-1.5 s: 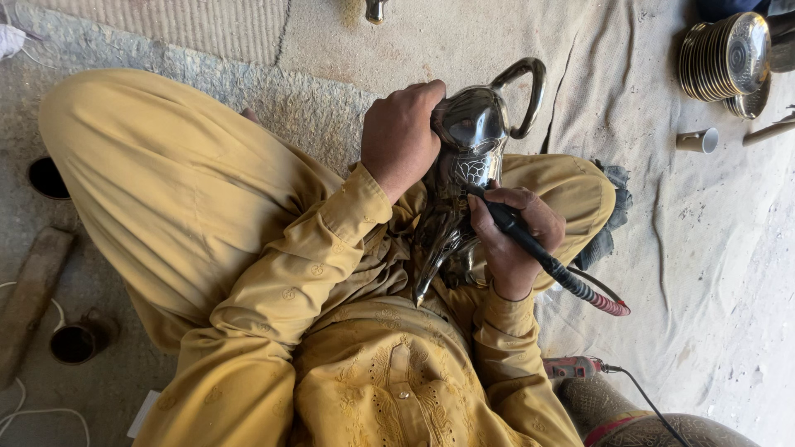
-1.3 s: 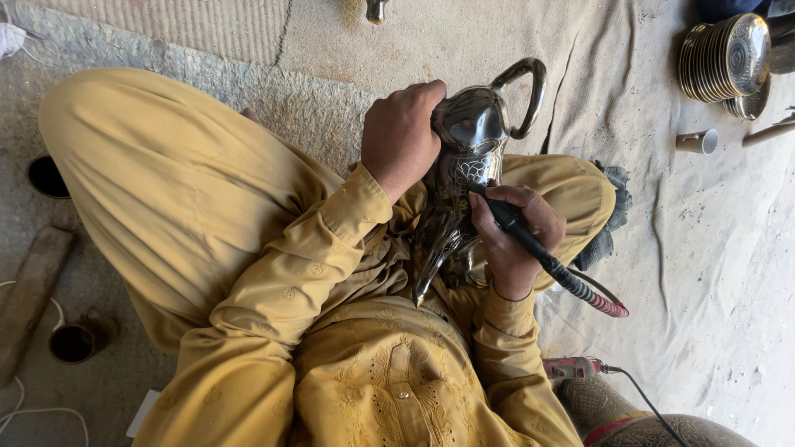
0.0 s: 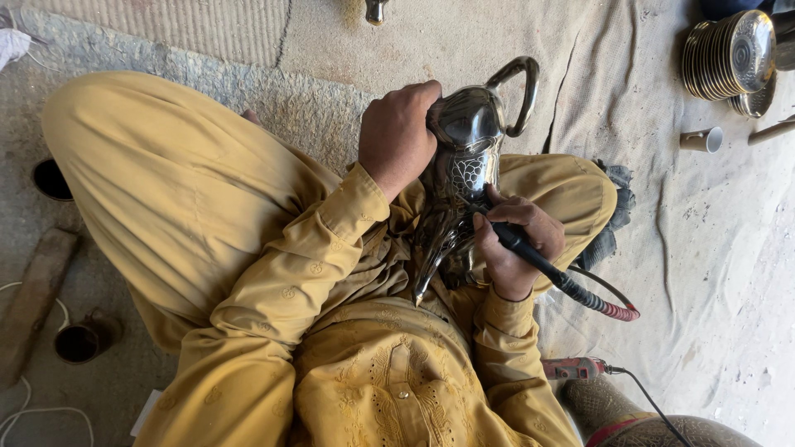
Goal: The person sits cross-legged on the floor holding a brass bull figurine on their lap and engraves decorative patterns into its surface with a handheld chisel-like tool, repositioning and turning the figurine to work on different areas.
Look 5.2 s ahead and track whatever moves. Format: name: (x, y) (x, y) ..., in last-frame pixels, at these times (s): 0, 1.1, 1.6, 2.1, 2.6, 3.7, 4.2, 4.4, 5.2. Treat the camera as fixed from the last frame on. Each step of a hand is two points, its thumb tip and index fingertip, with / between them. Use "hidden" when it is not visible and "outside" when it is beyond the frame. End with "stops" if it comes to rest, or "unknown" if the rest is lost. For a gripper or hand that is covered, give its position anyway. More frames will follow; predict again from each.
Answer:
brass animal figurine: (462, 180) (439, 185) (438, 182) (439, 183) (440, 184) (440, 184) (441, 184) (442, 184) (448, 184)
black engraving handpiece with flexible shaft: (529, 252) (521, 257) (520, 258) (520, 258) (518, 253) (524, 252) (528, 252) (527, 249) (537, 214)
right hand: (480, 213)/(492, 218) (479, 219)/(493, 223) (476, 218)/(488, 222) (478, 217)/(491, 221) (470, 214)/(481, 215) (480, 217)/(491, 220) (491, 217)/(501, 222) (486, 212)/(498, 217) (504, 172)/(515, 179)

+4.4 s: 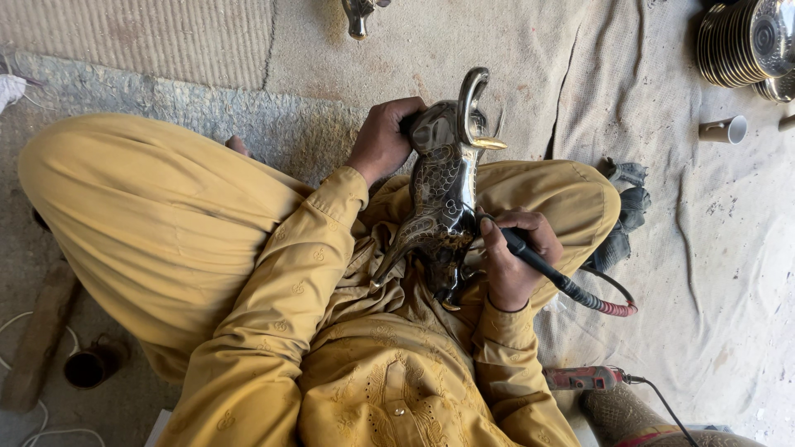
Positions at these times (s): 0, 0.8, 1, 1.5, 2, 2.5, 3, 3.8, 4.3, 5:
black engraving handpiece with flexible shaft: (532, 258) (540, 221) (540, 223) (542, 225) (541, 225) (540, 227) (542, 229) (541, 230) stops
right hand: (487, 221)/(500, 225) (503, 179)/(516, 186) (499, 182)/(512, 187) (504, 184)/(518, 190) (503, 186)/(514, 192) (498, 190)/(509, 194) (504, 194)/(514, 197) (501, 201)/(510, 203) (501, 201)/(511, 204) (494, 208)/(506, 208)

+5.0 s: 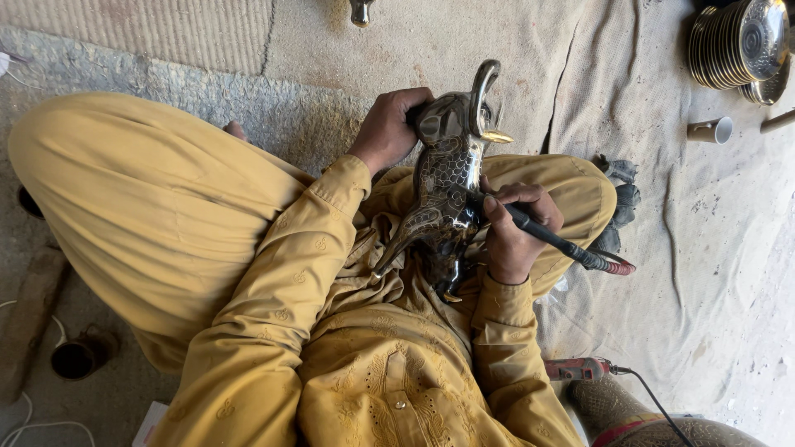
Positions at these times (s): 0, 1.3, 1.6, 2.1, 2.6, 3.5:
black engraving handpiece with flexible shaft: (535, 228) (527, 239) (533, 240) (530, 253) (525, 254) (530, 250)
right hand: (491, 202)/(503, 201) (477, 208)/(489, 214) (487, 210)/(498, 216) (486, 225)/(498, 226) (479, 222)/(492, 226) (492, 223)/(501, 225)

